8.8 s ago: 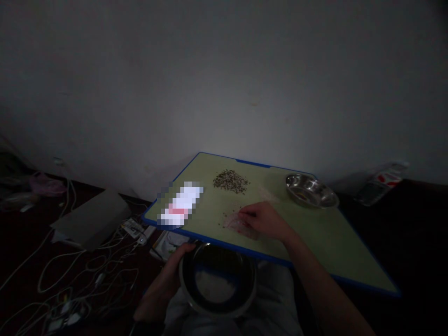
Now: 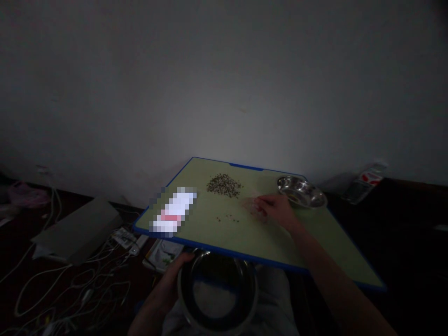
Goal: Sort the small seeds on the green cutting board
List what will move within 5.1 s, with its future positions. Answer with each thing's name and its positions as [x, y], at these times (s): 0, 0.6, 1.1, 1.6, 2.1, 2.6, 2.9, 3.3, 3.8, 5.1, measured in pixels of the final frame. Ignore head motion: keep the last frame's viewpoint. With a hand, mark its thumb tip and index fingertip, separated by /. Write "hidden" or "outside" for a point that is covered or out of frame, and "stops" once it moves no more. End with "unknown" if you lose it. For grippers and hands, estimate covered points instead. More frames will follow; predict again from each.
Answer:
clear plastic protractor: [254, 208] [240, 209] [254, 215] [248, 216] [248, 218] [248, 229] [246, 242] [246, 245] [230, 219] [241, 233]
round steel bowl with white grains: [218, 290] [222, 295] [224, 294] [226, 294] [226, 294] [227, 294] [227, 295] [227, 294] [215, 288] [213, 286]
left hand: [193, 251]/[198, 258] [199, 257]/[204, 264] [200, 256]/[206, 263] [202, 257]/[209, 262] [202, 257]/[209, 264] [203, 257]/[210, 262] [202, 258]/[208, 262] [202, 259]/[206, 264] [193, 254]/[199, 256] [190, 252]/[194, 255]
right hand: [258, 200]/[255, 207] [242, 201]/[241, 208] [258, 209]/[251, 208] [252, 209]/[246, 210] [252, 212]/[245, 211] [252, 223]/[245, 223] [250, 234]/[245, 238] [250, 235]/[250, 247] [231, 209]/[231, 218] [244, 221]/[241, 227]

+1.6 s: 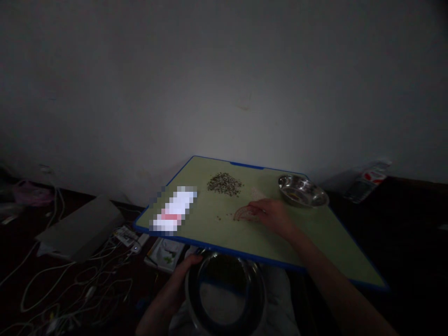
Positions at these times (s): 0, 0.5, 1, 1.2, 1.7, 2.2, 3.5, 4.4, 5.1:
clear plastic protractor: [249, 215] [249, 217] [248, 228] [246, 241] [247, 244] [230, 218] [241, 232] [235, 228] [233, 227]
round steel bowl with white grains: [226, 292] [227, 292] [227, 293] [227, 293] [228, 292] [216, 286] [213, 284] stops
left hand: [202, 256]/[209, 261] [203, 255]/[209, 263] [203, 255]/[210, 261] [203, 257]/[209, 261] [202, 257]/[206, 263] [194, 252]/[200, 255] [190, 250]/[194, 254] stops
right hand: [253, 208]/[246, 209] [252, 210]/[246, 210] [252, 221]/[246, 222] [250, 233]/[245, 237] [250, 234]/[251, 246] [231, 208]/[231, 217] [244, 220]/[241, 226] [238, 217]/[236, 224] [237, 215]/[235, 223]

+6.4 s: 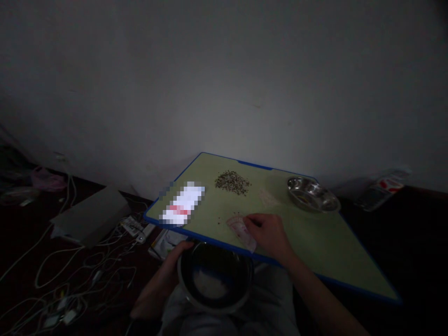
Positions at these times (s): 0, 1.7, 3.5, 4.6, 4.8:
clear plastic protractor: [242, 232] [237, 227] [227, 225] [217, 228] [224, 220]
round steel bowl with white grains: [215, 275] hidden [210, 269] stops
right hand: [246, 220]/[241, 225] [243, 216]/[239, 223] [232, 215]/[228, 224] [218, 218]/[220, 227] [226, 210]/[226, 218]

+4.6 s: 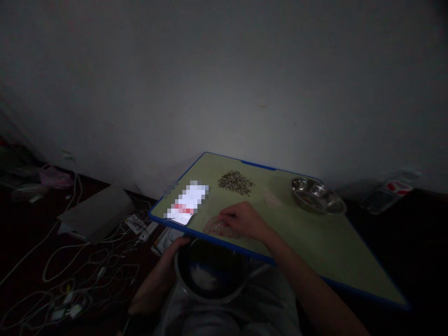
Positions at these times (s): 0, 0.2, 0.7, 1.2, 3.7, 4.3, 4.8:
clear plastic protractor: [221, 228] [228, 220] [266, 219] [248, 214] [252, 229] [252, 225] [246, 224]
round steel bowl with white grains: [211, 267] [211, 268] [219, 277] [225, 283] stops
left hand: [192, 237]/[199, 238] [193, 238]/[201, 238] [200, 243]/[204, 246] [203, 244]/[208, 248] [205, 244]/[208, 249] [201, 244]/[207, 249] [200, 242]/[206, 248]
right hand: [222, 218]/[223, 227] [229, 210]/[229, 219] [265, 209]/[263, 215] [251, 204]/[250, 210] [254, 216]/[251, 221] [254, 212]/[250, 216] [249, 213]/[246, 221]

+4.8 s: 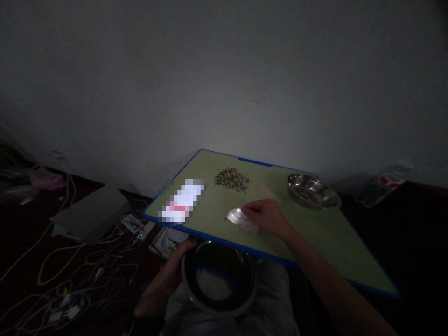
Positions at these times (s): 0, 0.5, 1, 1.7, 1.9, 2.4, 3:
clear plastic protractor: [242, 220] [242, 225] [242, 223] [241, 229] [236, 232] [236, 233] [241, 217]
right hand: [245, 210]/[243, 217] [246, 215]/[243, 222] [244, 213]/[242, 221] [243, 219]/[241, 226] [239, 222]/[237, 232] [238, 224]/[237, 234] [243, 207]/[241, 213]

